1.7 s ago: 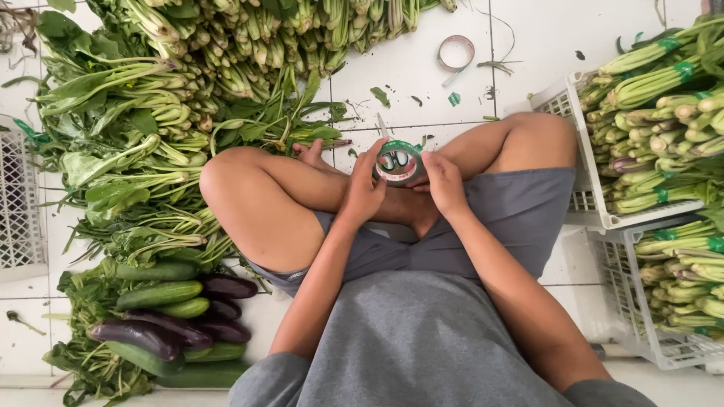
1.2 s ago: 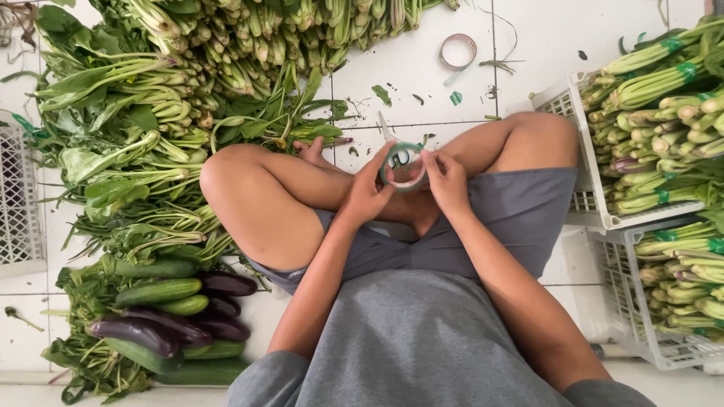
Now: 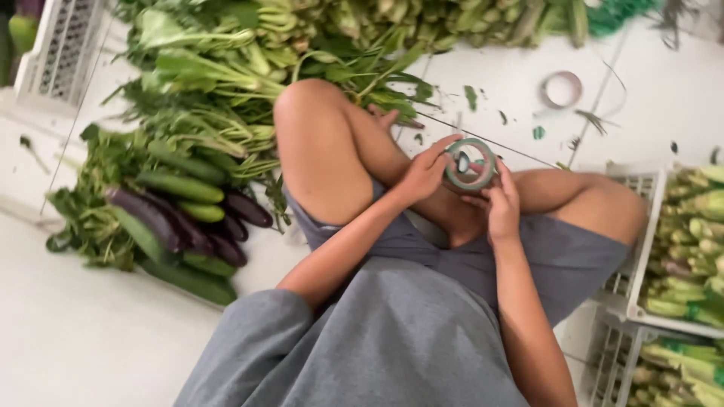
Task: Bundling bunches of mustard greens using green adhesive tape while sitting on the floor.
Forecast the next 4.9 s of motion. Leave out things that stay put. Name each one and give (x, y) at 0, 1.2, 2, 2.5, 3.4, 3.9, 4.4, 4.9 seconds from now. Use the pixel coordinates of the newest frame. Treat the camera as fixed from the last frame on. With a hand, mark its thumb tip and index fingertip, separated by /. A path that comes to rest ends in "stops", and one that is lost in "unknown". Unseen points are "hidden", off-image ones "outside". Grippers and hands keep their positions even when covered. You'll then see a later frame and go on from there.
green adhesive tape roll: (469, 165) (228, 135) (202, 151) stops
bunch of mustard greens: hidden (128, 120) (128, 120) (130, 101) (108, 109) (129, 111) (122, 105) (121, 107)
left hand: (446, 157)/(463, 135) (219, 154)/(215, 146) (219, 140)/(213, 140) (223, 134)/(212, 138) (158, 119)/(171, 117) (198, 128)/(215, 135) (213, 131)/(199, 126) (216, 129)/(196, 126)
right hand: (486, 190)/(495, 156) (229, 159)/(224, 97) (238, 135)/(250, 143) (221, 116)/(237, 113) (241, 131)/(239, 112) (230, 118)/(235, 113) (221, 126)/(230, 127) (218, 127)/(221, 126)

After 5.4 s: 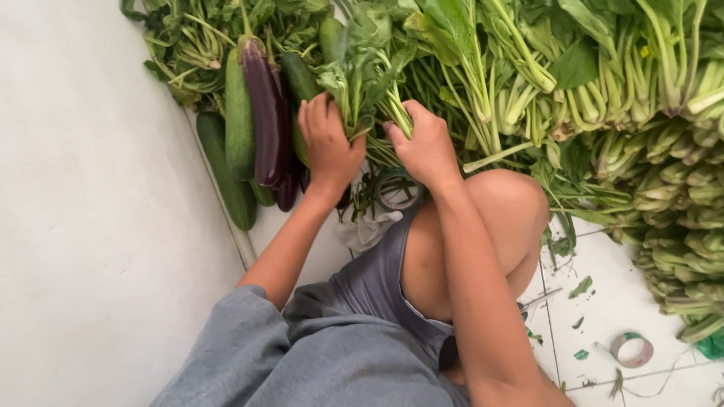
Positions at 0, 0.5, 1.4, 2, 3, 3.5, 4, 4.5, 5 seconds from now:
bunch of mustard greens: (369, 77) (374, 80) (355, 64) (458, 64) (416, 63) (381, 69) (378, 71) (417, 98) (714, 265)
left hand: (364, 126)/(342, 105) (363, 110)/(341, 90) (337, 95)/(315, 71) (362, 104)/(357, 129) (379, 96)/(376, 124) (358, 102)/(384, 107) (378, 113)/(379, 122) (410, 178)/(402, 169) (599, 309)/(585, 282)
right hand: (392, 124)/(392, 119) (396, 128)/(401, 115) (400, 126)/(400, 115) (462, 108)/(461, 93) (420, 109)/(421, 102) (379, 128)/(392, 98) (372, 141)/(380, 133) (439, 97)/(407, 91) (614, 262)/(667, 239)

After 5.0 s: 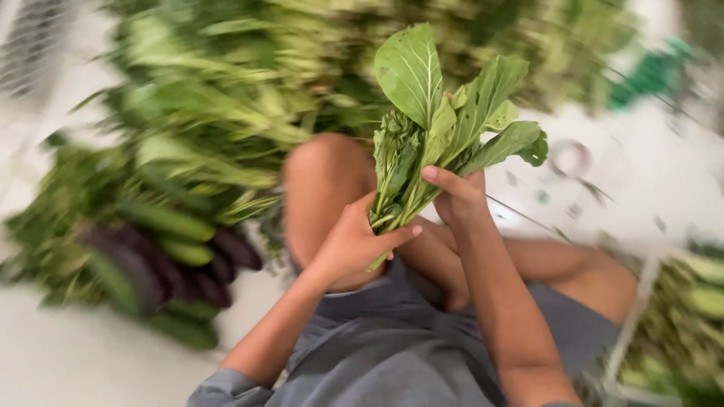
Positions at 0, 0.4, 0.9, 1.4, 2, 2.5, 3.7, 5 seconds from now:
bunch of mustard greens: (436, 141) (574, 178) (574, 156) (577, 151) (567, 156) (592, 148) (571, 151) (565, 152)
left hand: (415, 227)/(404, 211) (537, 224)/(525, 213) (529, 195)/(524, 176) (521, 177)/(519, 160) (520, 184)/(512, 176) (553, 169)/(547, 164) (523, 186)/(523, 175) (508, 184)/(521, 158)
right hand: (421, 177)/(441, 131) (567, 185)/(588, 166) (566, 161)/(577, 157) (587, 176)/(607, 169) (536, 191)/(532, 197) (589, 152)/(553, 160) (539, 170)/(539, 181) (545, 166)/(539, 183)

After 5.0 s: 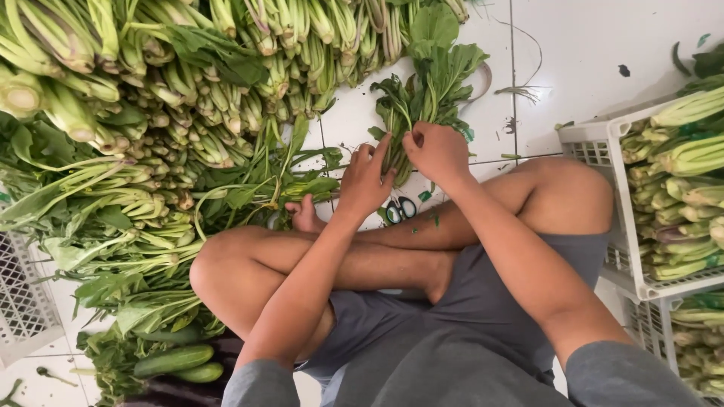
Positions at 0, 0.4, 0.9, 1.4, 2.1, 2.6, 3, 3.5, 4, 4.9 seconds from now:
green adhesive tape roll: hidden hidden hidden hidden (236, 337) (213, 342) (184, 356) (275, 269) (412, 122) (393, 109)
bunch of mustard greens: (424, 102) (424, 92) (423, 92) (433, 75) stops
left hand: (391, 168)/(387, 136) (394, 175)/(388, 135) (389, 174)/(387, 135) (339, 178)/(325, 152) (240, 344)/(217, 344) (204, 356)/(194, 360) (161, 374)/(154, 372) (238, 368)/(174, 322) (394, 138)/(385, 123) (392, 113)/(363, 106)
right hand: (410, 132)/(418, 149) (416, 126)/(418, 126) (410, 133)/(418, 114) (380, 152)/(373, 141) (167, 385)/(159, 386) (190, 370)/(167, 366) outside/(122, 380) (298, 319)/(273, 238) (423, 131)/(421, 122) (410, 123)/(410, 102)

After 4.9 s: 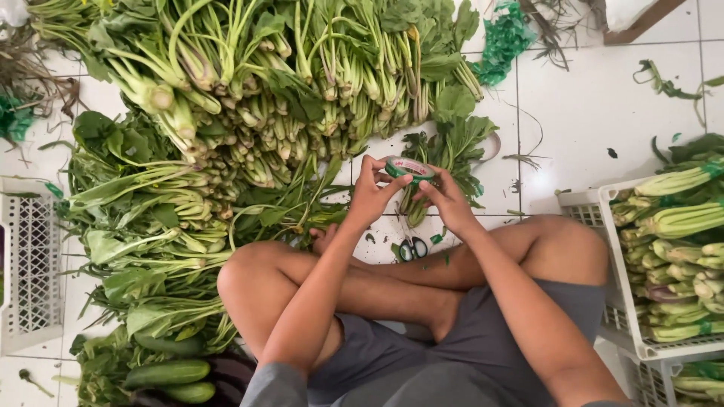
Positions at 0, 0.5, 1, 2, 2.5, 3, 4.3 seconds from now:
green adhesive tape roll: (409, 171) (409, 172) (407, 172) (425, 177) (418, 171) (411, 182) (399, 196)
left hand: (411, 172)/(387, 165) (402, 172)/(385, 166) (423, 192)/(391, 155) (406, 180)/(402, 172) (398, 178)/(397, 159) (391, 165)/(398, 167) (399, 166)/(399, 170)
right hand: (423, 182)/(424, 167) (427, 183)/(425, 168) (431, 180)/(426, 160) (458, 168)/(435, 157) (438, 180)/(440, 154) (436, 175)/(432, 174) (422, 195)/(420, 184)

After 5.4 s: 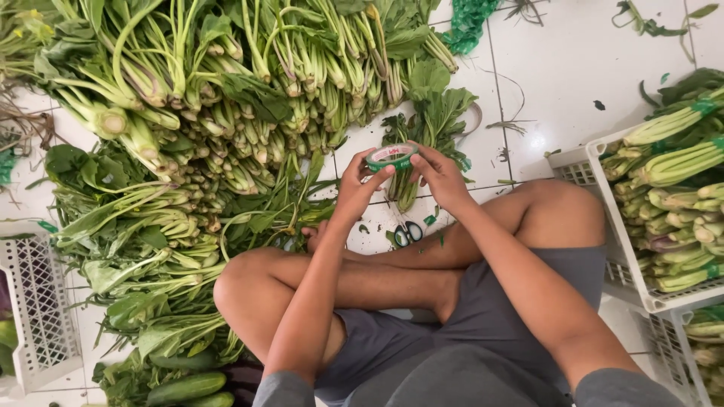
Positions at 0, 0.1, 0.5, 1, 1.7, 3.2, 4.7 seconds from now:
green adhesive tape roll: (391, 157) (393, 158) (400, 156) (399, 160) (402, 157) (416, 184) (384, 239)
left hand: (393, 169)/(377, 151) (392, 169)/(377, 151) (380, 167)/(374, 157) (385, 171)/(373, 162) (386, 175)/(377, 168) (391, 188)/(395, 208) (356, 244)/(365, 229)
right hand: (415, 156)/(409, 143) (415, 155)/(410, 144) (427, 143)/(408, 161) (404, 170)/(415, 147) (406, 175)/(421, 138) (446, 166)/(412, 186) (410, 222)/(393, 235)

